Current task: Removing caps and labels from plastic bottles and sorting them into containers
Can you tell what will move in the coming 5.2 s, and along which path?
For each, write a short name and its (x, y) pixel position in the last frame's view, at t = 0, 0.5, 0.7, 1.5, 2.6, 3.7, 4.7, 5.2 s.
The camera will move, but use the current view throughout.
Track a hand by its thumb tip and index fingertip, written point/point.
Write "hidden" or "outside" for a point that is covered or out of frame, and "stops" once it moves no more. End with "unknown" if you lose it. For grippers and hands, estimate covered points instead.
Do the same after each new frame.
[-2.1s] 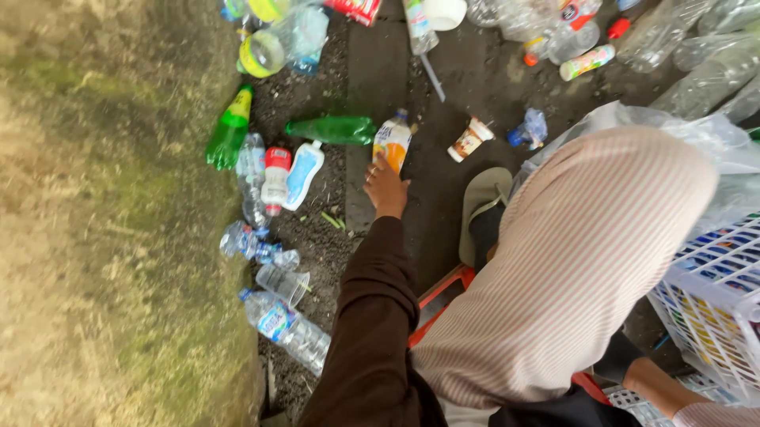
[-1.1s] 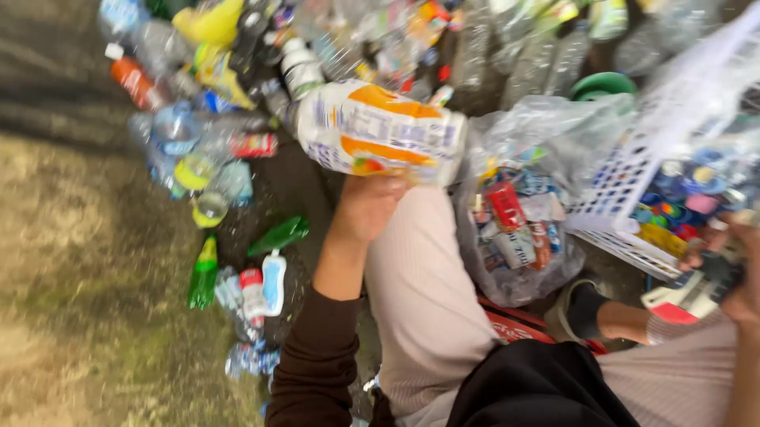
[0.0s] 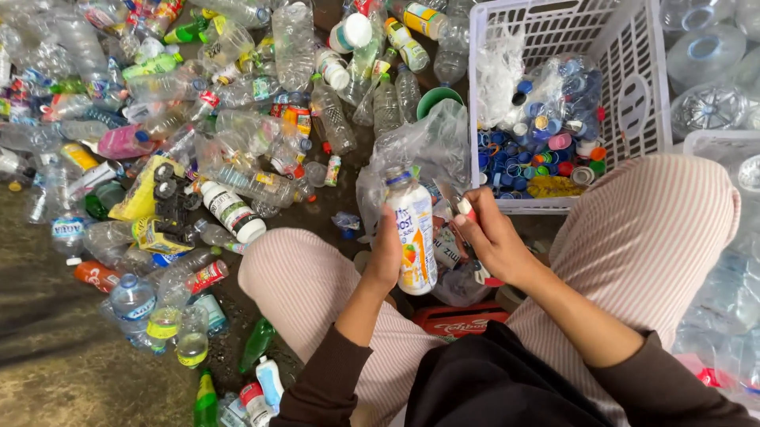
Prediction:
small clear plastic bottle: (412, 232) (413, 227) (412, 230) (407, 224) (381, 209) (409, 218) (408, 228) (423, 211)
red and white utility knife: (473, 231) (458, 231) (442, 234) (449, 247) (432, 259) (454, 223) (465, 215) (462, 218)
white and orange bottle label: (413, 237) (414, 232) (413, 234) (408, 228) (383, 213) (410, 220) (410, 229) (429, 211)
blue bottle neck ring: (399, 179) (406, 183) (400, 184) (395, 178) (350, 167) (383, 171) (380, 173) (420, 160)
left hand: (379, 204)/(420, 189) (406, 204)/(402, 178) (405, 208)/(404, 187) (396, 199)/(395, 179) (354, 178)/(376, 167) (384, 187)/(395, 171) (361, 193)/(389, 188) (441, 241)/(404, 199)
right hand: (460, 216)/(456, 211) (447, 230)/(448, 219) (430, 233)/(439, 222) (429, 237)/(436, 224) (424, 256)/(428, 245) (423, 226)/(442, 216) (450, 211)/(451, 211) (447, 215)/(444, 212)

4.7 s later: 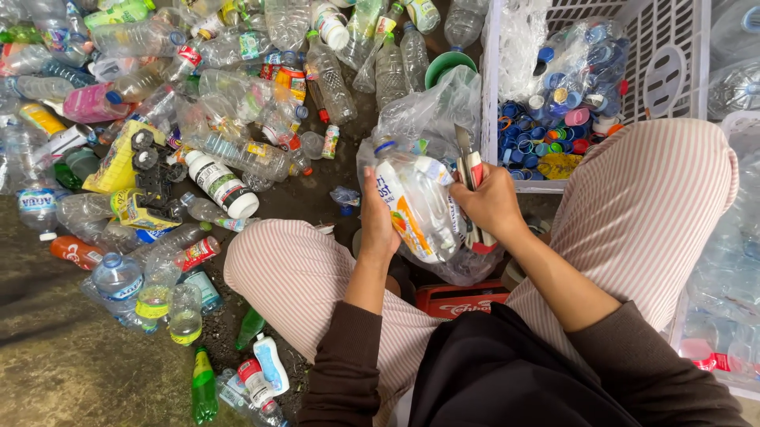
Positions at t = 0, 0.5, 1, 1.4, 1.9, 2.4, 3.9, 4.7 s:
small clear plastic bottle: (413, 206) (428, 189) (392, 177) (363, 176) (414, 179) (431, 190) (431, 210) (412, 213)
red and white utility knife: (474, 193) (471, 196) (498, 178) (509, 171) (476, 190) (473, 193) (473, 212) (469, 208)
white and orange bottle label: (416, 208) (434, 189) (435, 172) (457, 158) hidden hidden hidden (409, 222)
blue bottle neck ring: (385, 147) (427, 134) (378, 124) (322, 141) (384, 131) (419, 142) (419, 156) (422, 170)
left hand: (364, 168)/(393, 164) (448, 221)/(408, 177) (400, 173)/(400, 169) (376, 180)/(356, 166) (394, 171)/(392, 165) (420, 179)/(410, 161) (422, 182)/(412, 170) (415, 189)/(409, 173)
right hand: (458, 190)/(459, 189) (455, 194)/(453, 190) (484, 175)/(482, 167) (492, 168)/(494, 167) (451, 182)/(455, 179) (449, 187)/(457, 189) (454, 199)/(457, 194) (460, 199)/(465, 195)

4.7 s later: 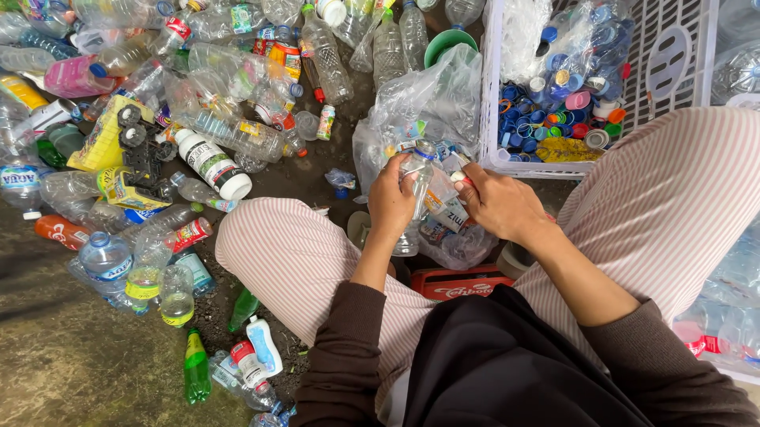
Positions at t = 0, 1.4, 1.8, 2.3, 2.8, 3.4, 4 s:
small clear plastic bottle: (412, 198) (476, 189) (473, 188) (482, 189) (485, 181) (460, 188) (460, 188)
red and white utility knife: (473, 193) (502, 173) (499, 172) (538, 193) (547, 166) (527, 179) (509, 183)
blue bottle neck ring: (424, 153) (484, 139) (482, 141) (493, 142) (487, 136) (477, 125) (472, 131)
left hand: (416, 174)/(410, 156) (478, 157)/(471, 155) (476, 157)/(468, 154) (483, 160)/(476, 156) (495, 147)/(489, 132) (468, 152)/(457, 133) (461, 155)/(450, 137)
right hand: (464, 184)/(468, 180) (490, 173)/(511, 173) (491, 171)/(507, 172) (520, 159)/(532, 154) (532, 159)/(544, 160) (507, 174)/(520, 166) (486, 173)/(506, 175)

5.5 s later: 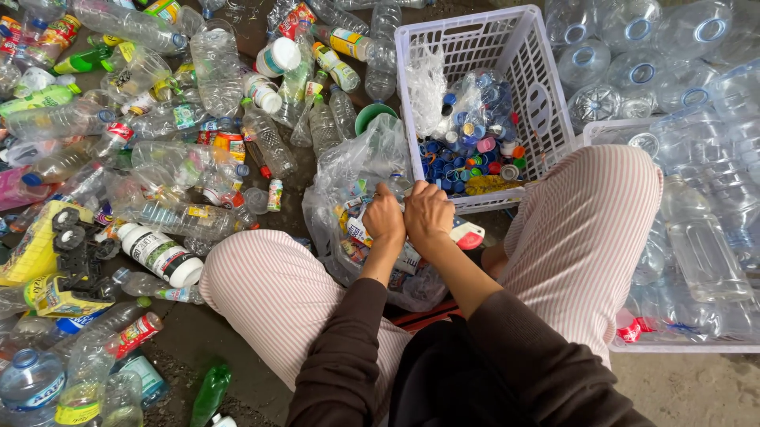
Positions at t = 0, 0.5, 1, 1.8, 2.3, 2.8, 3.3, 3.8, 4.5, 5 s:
small clear plastic bottle: (401, 199) (405, 216) (394, 208) (399, 224) (412, 231) (400, 236) (406, 268) (397, 253) stops
red and white utility knife: (444, 223) (433, 219) (450, 218) (453, 208) (454, 217) (462, 197) (445, 157) (454, 224) (459, 221) (464, 219)
blue bottle neck ring: (401, 175) (403, 175) (401, 171) (403, 177) (404, 176) (392, 182) (392, 191) (392, 201) (396, 199) hidden
left hand: (384, 194)/(383, 193) (397, 197)/(389, 188) (396, 205)/(387, 193) (397, 204)/(389, 186) (404, 205)/(397, 195) (394, 212)/(387, 204) (409, 248)/(404, 238) (392, 232)/(385, 219) (396, 228)/(387, 214) (399, 235)/(396, 219)
right hand: (407, 201)/(428, 191) (419, 183)/(416, 196) (437, 196)/(438, 211) (438, 202)/(443, 197) (420, 208)/(441, 191) (421, 201)/(431, 174) (436, 159)/(450, 159) (428, 224)/(437, 212) stops

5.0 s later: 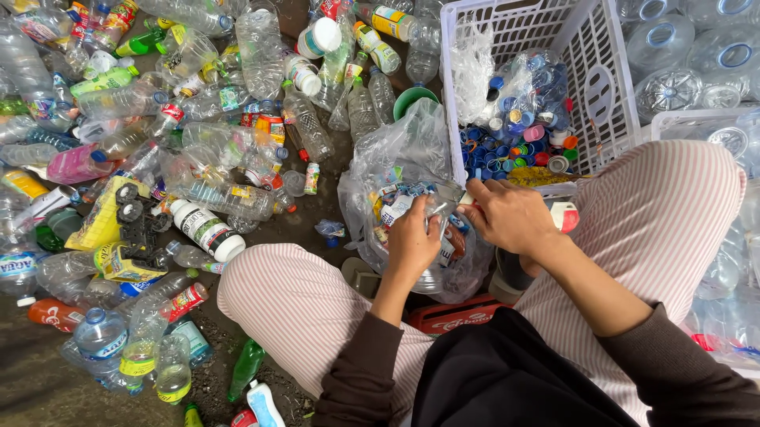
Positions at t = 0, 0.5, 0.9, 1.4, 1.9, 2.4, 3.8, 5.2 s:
small clear plastic bottle: (435, 237) (432, 232) (431, 224) (435, 227) (430, 221) (436, 222) (433, 232) (427, 219)
red and white utility knife: (505, 206) (500, 211) (497, 214) (491, 214) (501, 212) (495, 220) (484, 210) (487, 200)
blue bottle neck ring: hidden hidden hidden (440, 183) (432, 178) (431, 179) hidden (453, 213)
left hand: (434, 219)/(431, 203) (427, 212)/(420, 194) (425, 220)/(418, 201) (436, 220)/(428, 199) (429, 217)/(412, 186) (432, 212)/(424, 190) (431, 240)/(435, 210) (420, 223)/(440, 190)
right hand: (465, 207)/(475, 195) (469, 209)/(476, 200) (467, 207)/(475, 203) (470, 207)/(471, 205) (464, 208)/(474, 195) (457, 205)/(474, 201) (466, 218)/(454, 204) (453, 196)/(455, 192)

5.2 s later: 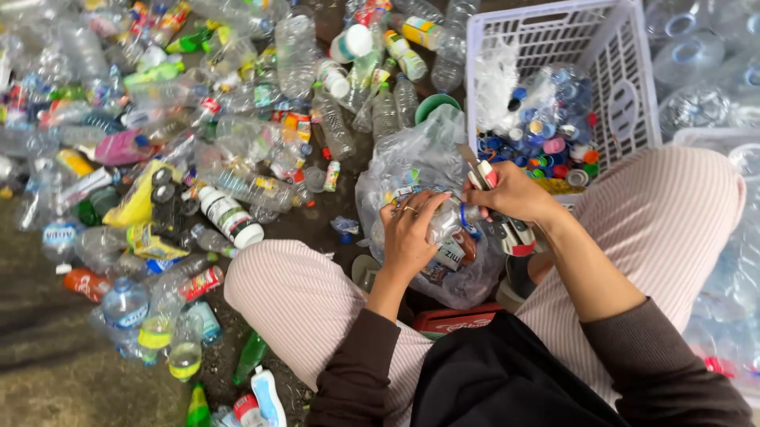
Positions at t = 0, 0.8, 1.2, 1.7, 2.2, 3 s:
small clear plastic bottle: (437, 221) (419, 214) (412, 217) (419, 219) (425, 218) (393, 197)
red and white utility knife: (498, 204) (475, 217) (494, 198) (572, 149) (582, 147) (465, 249)
blue bottle neck ring: (463, 216) (434, 197) (463, 176) hidden hidden hidden
left hand: (430, 224)/(451, 192) (421, 224)/(421, 182) (423, 228)/(405, 188) (436, 204)/(392, 193) (442, 202)/(395, 191) (345, 191)/(387, 161)
right hand: (463, 199)/(466, 195) (440, 210)/(452, 207) (465, 193)/(473, 190) (550, 135)/(554, 138) (567, 129)/(565, 133) (425, 228)/(431, 219)

